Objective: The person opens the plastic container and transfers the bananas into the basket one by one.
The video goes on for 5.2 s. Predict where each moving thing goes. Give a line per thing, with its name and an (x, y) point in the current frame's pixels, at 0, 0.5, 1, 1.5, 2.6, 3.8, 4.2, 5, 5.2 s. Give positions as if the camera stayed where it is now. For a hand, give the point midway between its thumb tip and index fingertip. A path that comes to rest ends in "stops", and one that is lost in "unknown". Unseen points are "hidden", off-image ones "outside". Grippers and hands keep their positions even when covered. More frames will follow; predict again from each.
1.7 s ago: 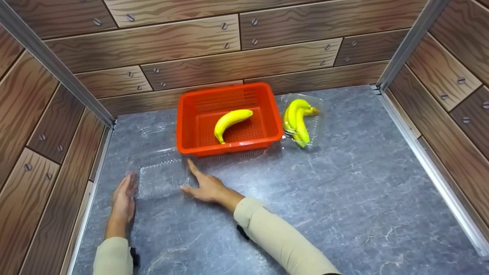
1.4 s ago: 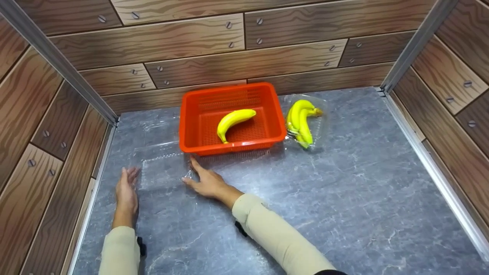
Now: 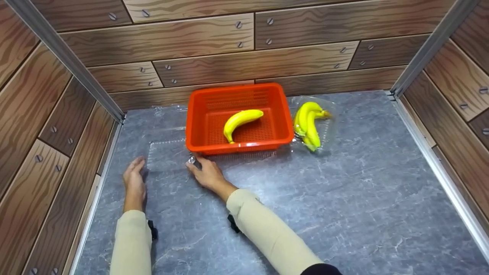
clear plastic clamshell container: (314, 125) (314, 125) (314, 125) (314, 125) (314, 125) (318, 130) (329, 142) (331, 148) (331, 149)
bunch of yellow bananas: (308, 123) (308, 123) (308, 123) (308, 123) (308, 123) (308, 130) (319, 146) (328, 154) (327, 154)
left hand: (153, 162) (153, 162) (151, 162) (177, 173) (239, 181) (251, 184) (267, 180) (306, 148) (308, 145)
right hand: (199, 163) (199, 162) (204, 170) (230, 191) (316, 152) (341, 141) (363, 151) (367, 144) (366, 144)

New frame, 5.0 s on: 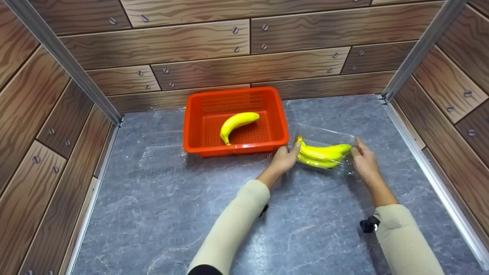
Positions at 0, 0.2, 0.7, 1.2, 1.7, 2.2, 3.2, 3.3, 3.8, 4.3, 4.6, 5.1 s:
clear plastic clamshell container: (325, 150) (325, 150) (324, 150) (324, 152) (321, 158) (319, 164) (302, 177) (299, 179) (286, 183) (286, 182) stops
bunch of yellow bananas: (322, 155) (322, 156) (321, 156) (321, 158) (319, 163) (317, 170) (301, 184) (297, 186) (285, 190) (285, 188) (285, 188) (290, 182)
left hand: (301, 149) (303, 147) (303, 144) (302, 146) (301, 153) (298, 160) (284, 181) (281, 182) (268, 187) (267, 186) (265, 183) (281, 177)
right hand: (359, 145) (359, 145) (359, 146) (358, 147) (357, 153) (354, 158) (337, 166) (335, 168) (321, 172) (324, 174) (322, 184) (320, 186)

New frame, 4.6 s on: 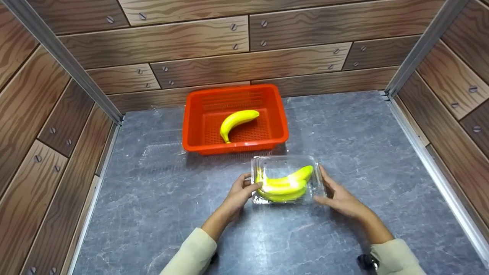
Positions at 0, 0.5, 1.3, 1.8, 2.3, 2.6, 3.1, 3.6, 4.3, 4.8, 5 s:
left hand: (265, 181) (280, 176) (314, 179) unknown

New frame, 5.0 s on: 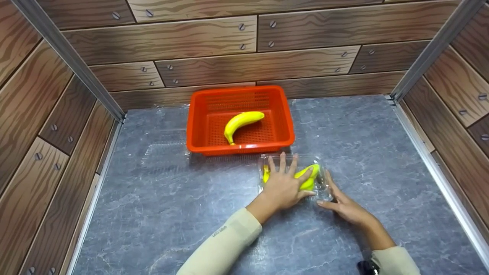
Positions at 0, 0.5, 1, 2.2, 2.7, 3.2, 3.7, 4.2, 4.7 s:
left hand: (320, 183) (321, 183) (320, 182) (318, 180) (302, 180) stops

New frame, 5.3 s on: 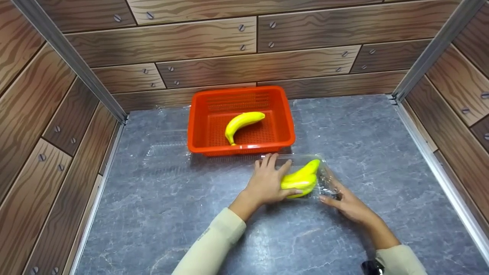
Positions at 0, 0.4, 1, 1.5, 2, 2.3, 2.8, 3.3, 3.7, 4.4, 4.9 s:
left hand: (302, 178) (302, 177) (301, 175) (302, 174) (302, 171) (302, 170) (303, 171) (300, 176) (301, 172) (292, 153) (278, 137)

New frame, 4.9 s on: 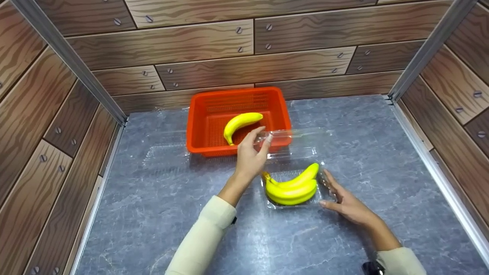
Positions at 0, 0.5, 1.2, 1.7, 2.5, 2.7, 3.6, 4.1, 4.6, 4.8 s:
bunch of yellow bananas: (291, 190) (291, 190) (291, 190) (291, 190) (291, 191) (292, 191) (295, 188) (293, 180) (267, 164) (254, 155)
left hand: (276, 136) (272, 133) (270, 134) (263, 138) (305, 192) (304, 196) (305, 192) (303, 185) (279, 172) (266, 164)

